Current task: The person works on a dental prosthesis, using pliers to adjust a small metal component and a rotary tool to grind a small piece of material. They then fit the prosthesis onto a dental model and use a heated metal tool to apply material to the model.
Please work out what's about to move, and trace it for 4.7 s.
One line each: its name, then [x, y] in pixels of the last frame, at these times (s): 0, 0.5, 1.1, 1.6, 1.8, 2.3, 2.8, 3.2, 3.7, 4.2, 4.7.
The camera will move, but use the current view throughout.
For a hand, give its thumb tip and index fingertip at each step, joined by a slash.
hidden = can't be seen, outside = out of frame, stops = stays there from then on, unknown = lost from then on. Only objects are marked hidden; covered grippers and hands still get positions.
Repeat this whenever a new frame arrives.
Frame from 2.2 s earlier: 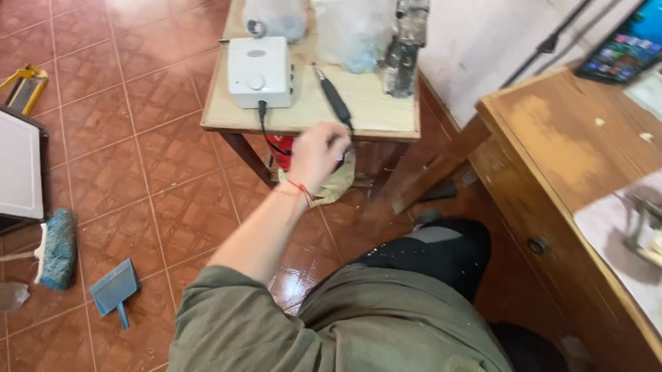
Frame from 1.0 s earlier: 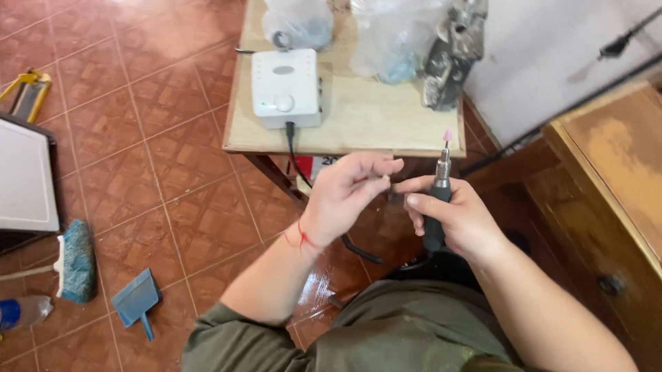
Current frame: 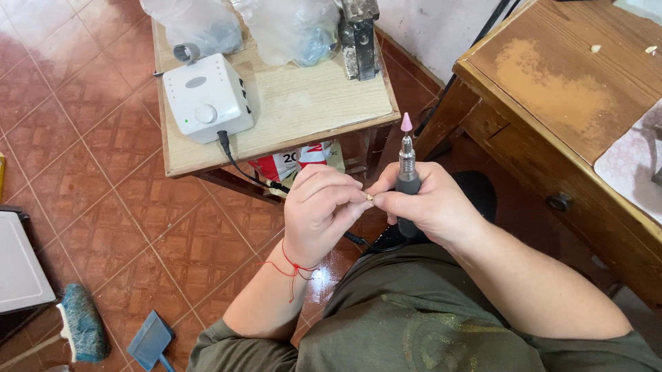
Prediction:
black rotary tool handpiece with pink bit: [408, 184] [408, 190] [393, 204] [399, 215] [397, 217] [397, 218] [397, 217] [395, 215] [395, 215] [395, 215] [394, 210]
small artificial tooth: [369, 197] [371, 206] [360, 209] [377, 219] [375, 221] [376, 221] [377, 223] [377, 222] [376, 220] stops
left hand: [370, 194]/[364, 198] [372, 200]/[369, 205] [372, 215]/[357, 212] [388, 228]/[371, 222] [387, 230]/[370, 223] [384, 229]/[371, 225] [385, 227]/[374, 223] [384, 223]/[373, 223] [384, 226]/[375, 222] [383, 222]/[374, 221] [380, 217]/[371, 218]
right hand: [375, 203]/[375, 199] [378, 210]/[379, 210] [380, 206]/[375, 211] [375, 237]/[389, 221] [374, 237]/[388, 221] [373, 234]/[388, 220] [374, 232]/[391, 218] [376, 229]/[393, 215] [374, 233]/[386, 218] [375, 225]/[391, 216] [372, 223]/[396, 212]

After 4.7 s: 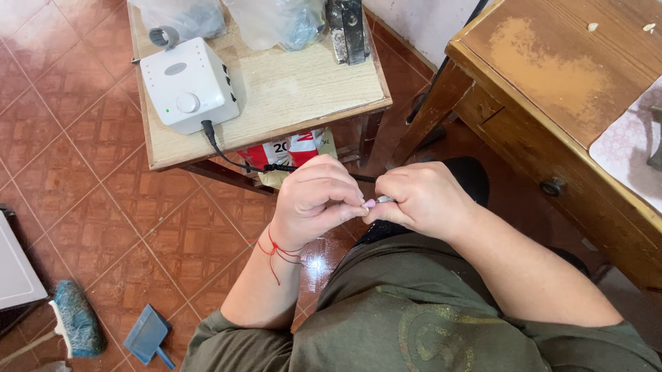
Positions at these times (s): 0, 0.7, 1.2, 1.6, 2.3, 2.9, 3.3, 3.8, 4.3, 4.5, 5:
black rotary tool handpiece with pink bit: [385, 199] [384, 198] [384, 199] [383, 198] [383, 199] [400, 176] [398, 176] [402, 175] [404, 172] [405, 159] [304, 106]
small artificial tooth: [365, 207] [365, 208] [365, 208] [364, 207] [366, 207] [365, 191] [371, 188] [374, 187] hidden hidden hidden
left hand: [370, 208]/[361, 208] [370, 210]/[364, 208] [370, 207]/[363, 207] [370, 208]/[362, 206] [371, 205]/[361, 206] [366, 189]/[360, 190] [369, 190]/[370, 188] [371, 189]/[372, 184] [361, 182]/[357, 188] [286, 131]/[286, 135] [236, 113]/[242, 113]
right hand: [363, 214]/[387, 201] [360, 213]/[382, 202] [363, 212]/[388, 201] [360, 213]/[380, 202] [362, 214]/[382, 202] [372, 191]/[372, 196] [376, 191]/[376, 196] [380, 190]/[379, 196] [378, 180]/[377, 184] [392, 169]/[381, 168] [302, 115]/[306, 107]

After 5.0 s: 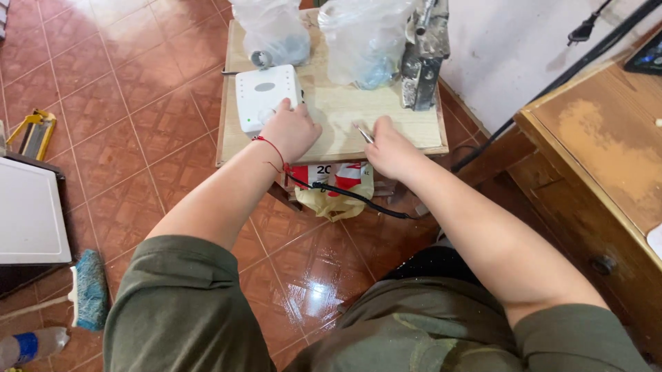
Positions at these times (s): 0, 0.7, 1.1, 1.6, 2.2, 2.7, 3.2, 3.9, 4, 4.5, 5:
black rotary tool handpiece with pink bit: [369, 139] [365, 106] [376, 115] stops
left hand: [306, 133]/[310, 134] [315, 129]/[311, 124] [447, 176]/[434, 178] outside outside outside outside outside outside outside outside
right hand: [371, 148]/[375, 142] [361, 140]/[359, 141] [601, 306]/[606, 311] outside outside outside outside outside outside outside outside

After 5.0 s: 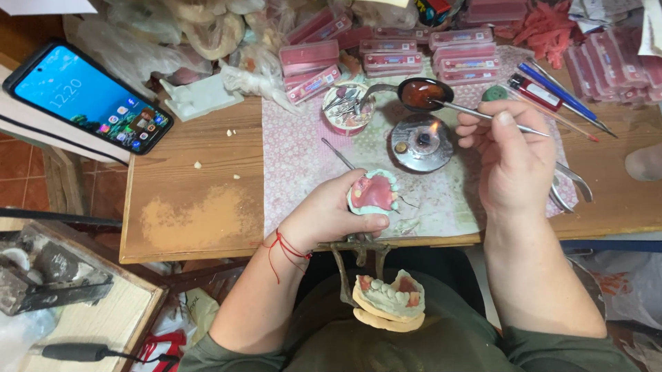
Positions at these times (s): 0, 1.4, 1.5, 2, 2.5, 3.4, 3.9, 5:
metal wax spatula: [488, 118] [486, 151] [486, 151] [488, 154] [488, 155] [473, 168] [416, 213] [414, 220]
right hand: [499, 113]/[485, 109] [497, 146]/[484, 145] [498, 145]/[483, 144] [494, 150]/[486, 147] [493, 150]/[485, 148] [484, 167]/[461, 159] [420, 226]/[400, 208] [419, 237]/[398, 219]

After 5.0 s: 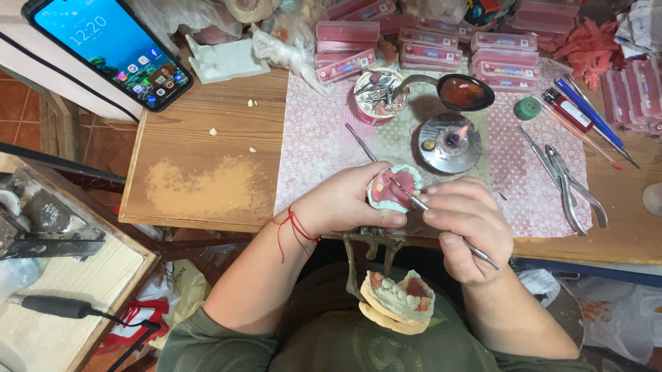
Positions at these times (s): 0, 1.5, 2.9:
dental models on hinged metal articulator: [382, 240] [380, 240] [400, 250]
metal wax spatula: [440, 219] [505, 195] [496, 140]
left hand: [409, 224]/[406, 193] [400, 223]/[394, 194] [420, 229]/[428, 165]
right hand: [445, 237]/[422, 216] [503, 208]/[495, 189] [496, 137]/[489, 130]

